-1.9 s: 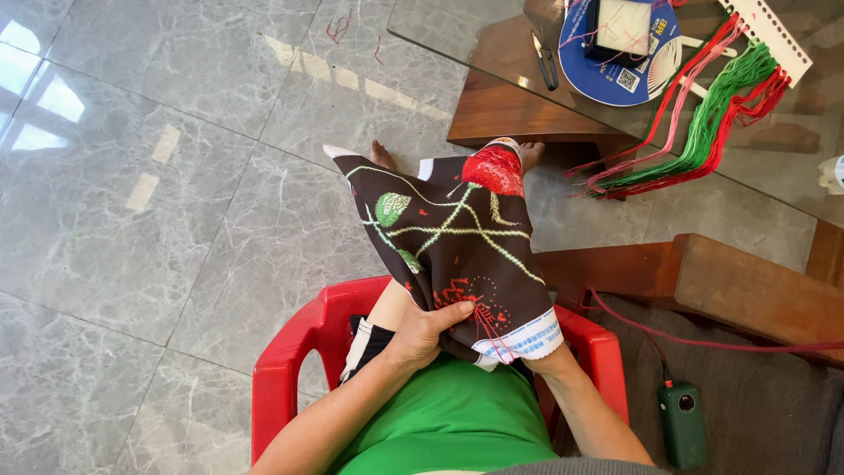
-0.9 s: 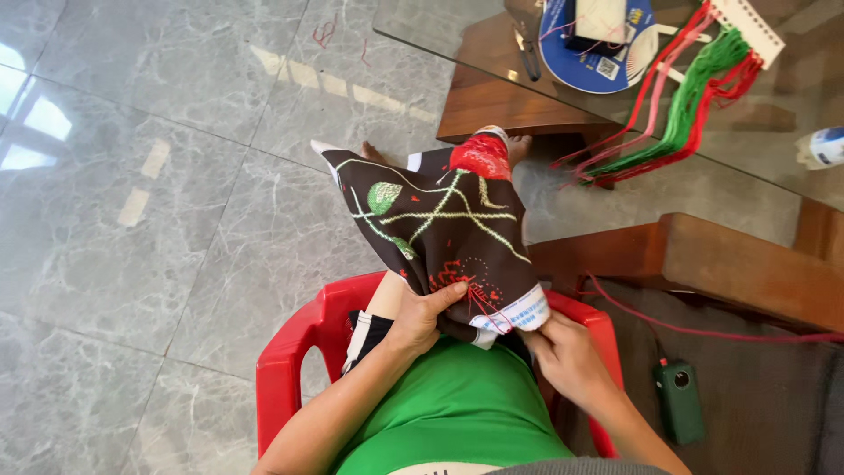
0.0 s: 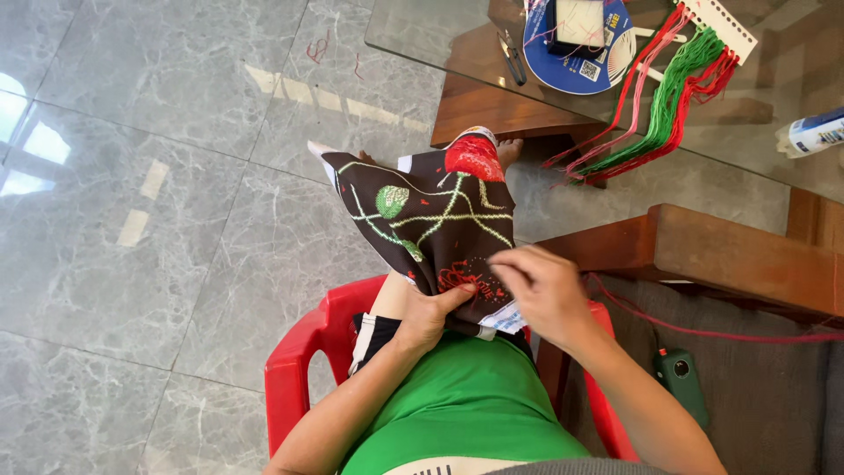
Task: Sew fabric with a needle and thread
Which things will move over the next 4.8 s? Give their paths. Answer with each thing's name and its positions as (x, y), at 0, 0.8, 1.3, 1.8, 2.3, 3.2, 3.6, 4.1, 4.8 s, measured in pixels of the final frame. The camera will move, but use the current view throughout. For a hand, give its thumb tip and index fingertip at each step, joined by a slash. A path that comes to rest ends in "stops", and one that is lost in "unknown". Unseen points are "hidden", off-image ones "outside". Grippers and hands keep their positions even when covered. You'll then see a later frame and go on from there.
dark embroidered fabric: (439, 231) (440, 227) (438, 230) (434, 227) (422, 223) (427, 230) (445, 235) stops
needle with red thread: (485, 264) (472, 303) (472, 281) (464, 280) (450, 261) (541, 174) (583, 203) (643, 250) (511, 294)
left hand: (483, 287)/(466, 259) (477, 288)/(465, 271) (482, 288)/(469, 267) (478, 286)/(463, 267) (468, 273)/(453, 256) (480, 293)/(460, 264) (493, 300)/(474, 262) (470, 288)/(460, 255) (476, 291)/(462, 260)
right hand: (496, 266)/(487, 264) (477, 320)/(481, 321) (475, 281)/(471, 279) (465, 277)/(473, 280) (459, 258)/(456, 259) (551, 179)/(548, 165) (601, 205)/(591, 198) (654, 262)/(650, 252) (537, 303)/(517, 292)

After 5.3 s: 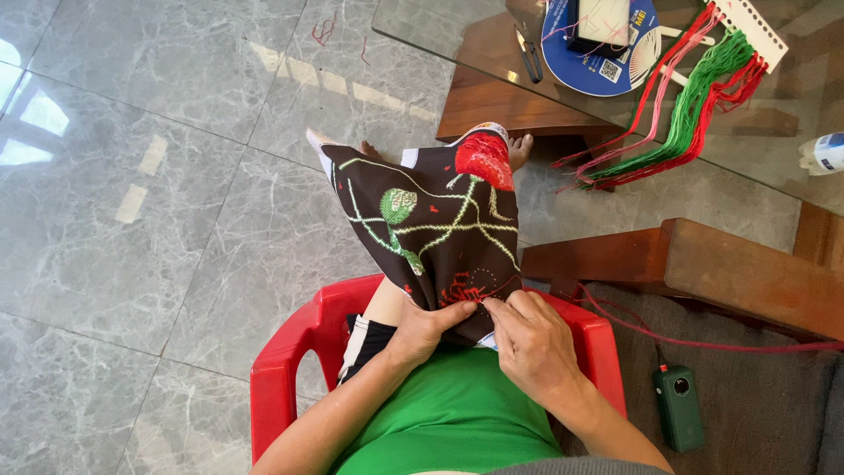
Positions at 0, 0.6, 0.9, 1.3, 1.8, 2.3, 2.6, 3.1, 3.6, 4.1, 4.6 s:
needle with red thread: (481, 302) (481, 302) (481, 302) (478, 301) (482, 302) (477, 300) (476, 301) (477, 303) (481, 298) (472, 291) (463, 291)
left hand: (474, 304)/(465, 277) (473, 305)/(466, 276) (474, 307)/(469, 280) (479, 304)/(469, 293) (469, 302)/(464, 270) (466, 302)/(462, 267) (477, 299)/(467, 267) (480, 303)/(468, 269) (482, 302)/(470, 270) (493, 305)/(477, 276) (483, 303)/(470, 277)
right hand: (499, 314)/(487, 299) (500, 312)/(485, 298) (497, 315)/(486, 298) (495, 314)/(487, 314) (493, 303)/(486, 295) (489, 304)/(479, 297) (487, 302)/(476, 301) (483, 305)/(480, 304) (488, 299)/(485, 295) (486, 304)/(479, 293) (464, 298)/(471, 299)

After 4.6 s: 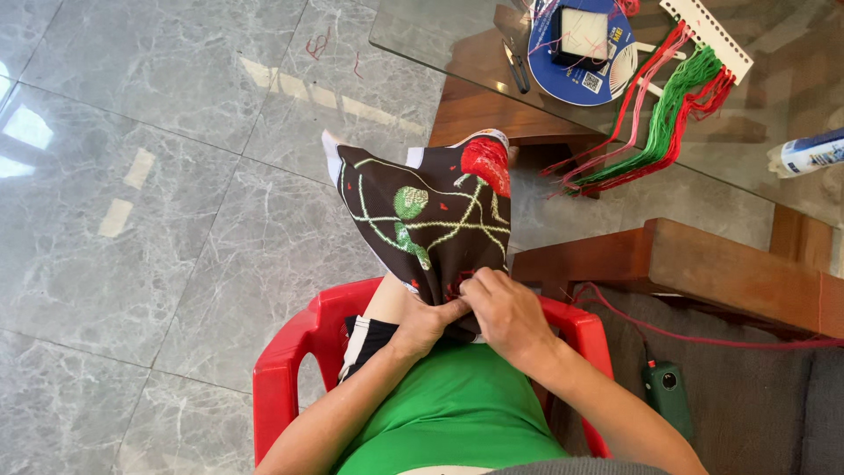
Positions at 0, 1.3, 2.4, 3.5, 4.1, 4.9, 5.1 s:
needle with red thread: (462, 289) (599, 241) (482, 303) (480, 301) stops
right hand: (463, 295)/(470, 296) (611, 250)/(604, 243) (495, 314)/(487, 301) (497, 316)/(487, 300) (499, 316)/(487, 303) (489, 313)/(481, 299) (488, 313)/(480, 299)

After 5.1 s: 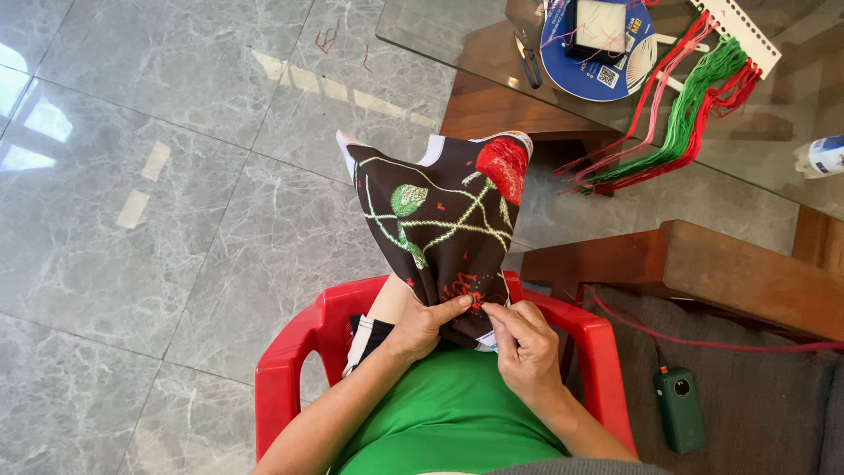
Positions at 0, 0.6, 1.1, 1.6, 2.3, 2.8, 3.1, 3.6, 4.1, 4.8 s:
needle with red thread: (480, 305) (484, 304) (475, 295) (483, 245) (555, 141) (501, 301) (504, 355) (461, 382) (503, 328) (488, 307)
left hand: (472, 299)/(469, 277) (489, 310)/(476, 278) (485, 306)/(474, 284) (488, 305)/(481, 283) (490, 311)/(478, 279) (493, 309)/(479, 277) (478, 304)/(472, 273) stops
right hand: (493, 316)/(485, 302) (486, 310)/(494, 299) (483, 303)/(481, 296) (487, 255)/(483, 262) (565, 141)/(557, 143) (510, 308)/(501, 301) (513, 362)/(509, 370) (464, 388)/(462, 388) (512, 327)/(507, 334) (502, 321)/(493, 307)

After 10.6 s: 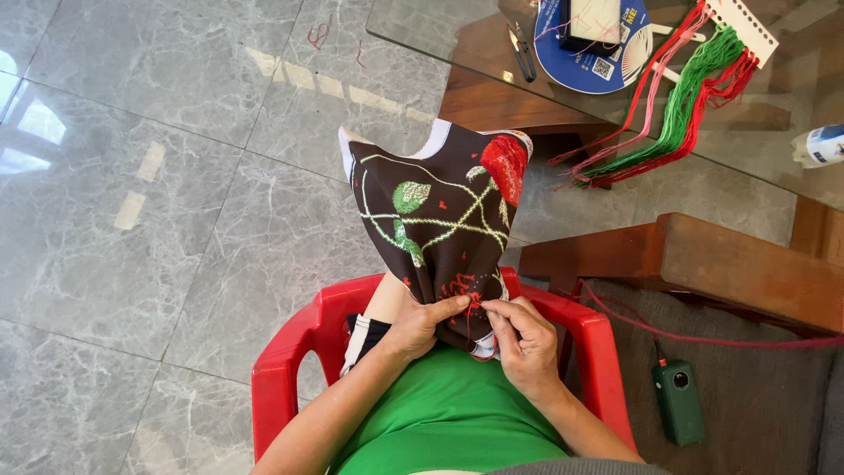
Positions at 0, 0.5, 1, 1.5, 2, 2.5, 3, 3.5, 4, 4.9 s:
needle with red thread: (479, 305) (478, 305) (501, 291) (486, 307) (471, 289) (463, 292) (456, 300) (480, 245) (509, 177) (545, 394)
left hand: (470, 299)/(467, 276) (469, 300)/(465, 275) (482, 305)/(469, 271) (486, 306)/(472, 275) (486, 307)/(472, 281) (482, 304)/(472, 277) (480, 310)/(474, 282) (492, 312)/(481, 282) (491, 310)/(474, 273) (473, 301)/(464, 267)
right hand: (492, 312)/(483, 305) (487, 313)/(482, 306) (509, 293)/(504, 288) (491, 308)/(489, 307) (478, 305)/(478, 296) (465, 290)/(466, 293) (459, 305)/(461, 297) (484, 251)/(477, 253) (520, 181)/(508, 176) (557, 402)/(542, 396)

